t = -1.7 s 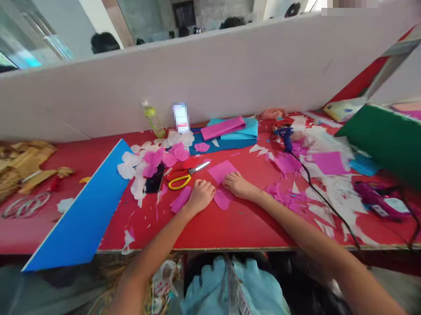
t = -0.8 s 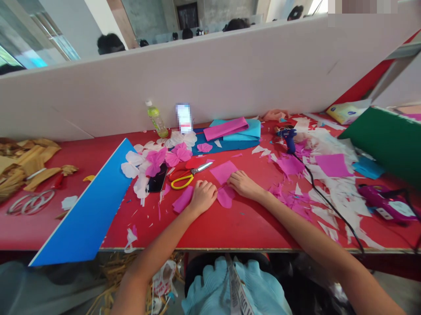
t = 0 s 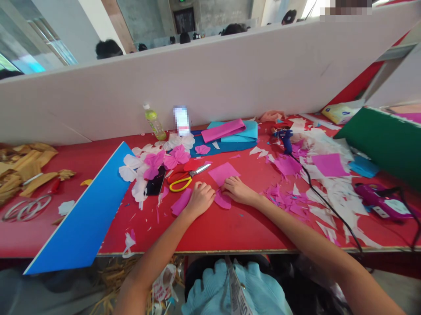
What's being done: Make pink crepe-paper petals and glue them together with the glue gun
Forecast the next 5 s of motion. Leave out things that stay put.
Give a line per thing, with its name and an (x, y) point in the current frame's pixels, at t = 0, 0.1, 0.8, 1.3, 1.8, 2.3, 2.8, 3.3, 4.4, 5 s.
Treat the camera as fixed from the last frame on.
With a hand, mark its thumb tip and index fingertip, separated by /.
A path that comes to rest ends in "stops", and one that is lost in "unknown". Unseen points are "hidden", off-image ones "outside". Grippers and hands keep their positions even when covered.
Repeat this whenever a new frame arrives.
right hand: (223, 192)/(223, 192) (223, 192)/(223, 192) (223, 191)/(223, 192) (219, 194)/(219, 193) (219, 194)/(218, 193) (218, 193)/(219, 193) (218, 192)/(219, 192) (221, 190)/(221, 191) (225, 187)/(225, 189) (227, 183)/(227, 185)

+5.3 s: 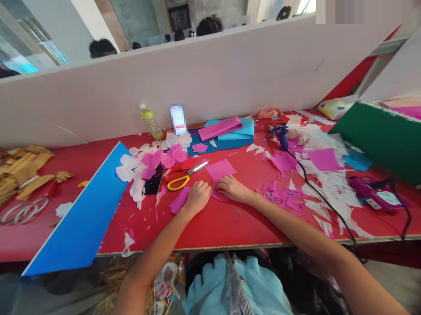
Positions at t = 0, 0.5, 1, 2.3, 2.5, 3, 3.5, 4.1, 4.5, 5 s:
pink crepe-paper petal: (219, 192) (218, 192) (219, 191) (218, 189) (219, 189) (216, 188) (216, 188) stops
right hand: (217, 191)/(217, 192) (218, 191)/(218, 191) (219, 188)/(219, 189) (222, 186)/(224, 188) (223, 184)/(225, 186) (219, 192)/(219, 192) (219, 191)/(219, 192) (220, 189)/(220, 191) (223, 189)/(223, 190) (216, 192)/(216, 192)

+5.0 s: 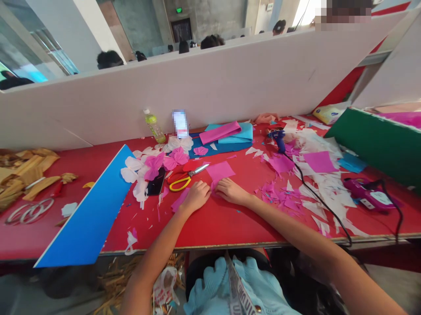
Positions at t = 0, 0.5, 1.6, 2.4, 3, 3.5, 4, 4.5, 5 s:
pink crepe-paper petal: (214, 186) (214, 185) (216, 187) (219, 190) (219, 194) (220, 193) (219, 195) (218, 195) (219, 192)

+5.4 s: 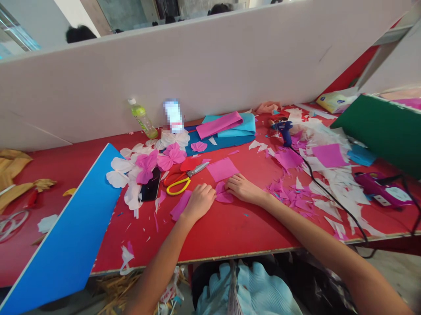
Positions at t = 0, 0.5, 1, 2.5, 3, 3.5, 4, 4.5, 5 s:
pink crepe-paper petal: (224, 192) (222, 189) (220, 189) (221, 188) (221, 189) (218, 186) stops

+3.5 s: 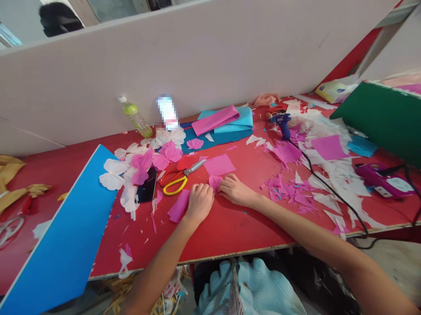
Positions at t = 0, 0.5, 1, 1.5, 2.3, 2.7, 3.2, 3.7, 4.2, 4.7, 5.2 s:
pink crepe-paper petal: (215, 184) (215, 183) (214, 183) (216, 184) (221, 180) (220, 180) (218, 179) (218, 178) (218, 179) (217, 181) (224, 189)
left hand: (211, 192)/(211, 196) (212, 193)/(211, 199) (211, 193)/(212, 198) (211, 192)/(210, 197) (213, 188)/(212, 190) (212, 187)/(211, 189) (211, 187)/(210, 189) (211, 186)/(209, 188) (209, 185)/(208, 186) (208, 185)/(208, 185) (212, 190)/(212, 195)
right hand: (218, 192)/(220, 193) (219, 191)/(220, 193) (219, 189)/(221, 192) (224, 187)/(225, 190) (234, 165)/(216, 181) (234, 165)/(215, 180) (234, 165)/(218, 178) (234, 166)/(218, 178) (233, 168)/(213, 178) (235, 168)/(222, 179) (236, 165)/(221, 167)

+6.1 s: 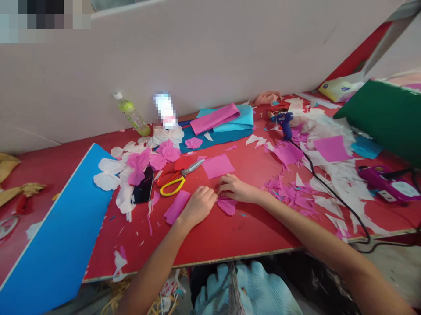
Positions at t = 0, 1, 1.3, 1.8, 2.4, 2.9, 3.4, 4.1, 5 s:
pink crepe-paper petal: (226, 205) (226, 205) (226, 204) (226, 202) (227, 201) (227, 202) (227, 202) (227, 205) (219, 187)
left hand: (215, 198)/(214, 202) (216, 199)/(214, 202) (215, 199)/(213, 202) (215, 198)/(213, 202) (216, 199)/(213, 201) (216, 198)/(213, 202) (216, 199)/(213, 202) (215, 199)/(213, 202) (206, 189)/(205, 191)
right hand: (220, 193)/(218, 197) (224, 197)/(224, 197) (225, 195)/(226, 196) (228, 195)/(229, 195) (231, 191)/(229, 192) (226, 191)/(224, 192) (226, 189)/(225, 192) (219, 196)/(222, 197) (224, 170)/(208, 181)

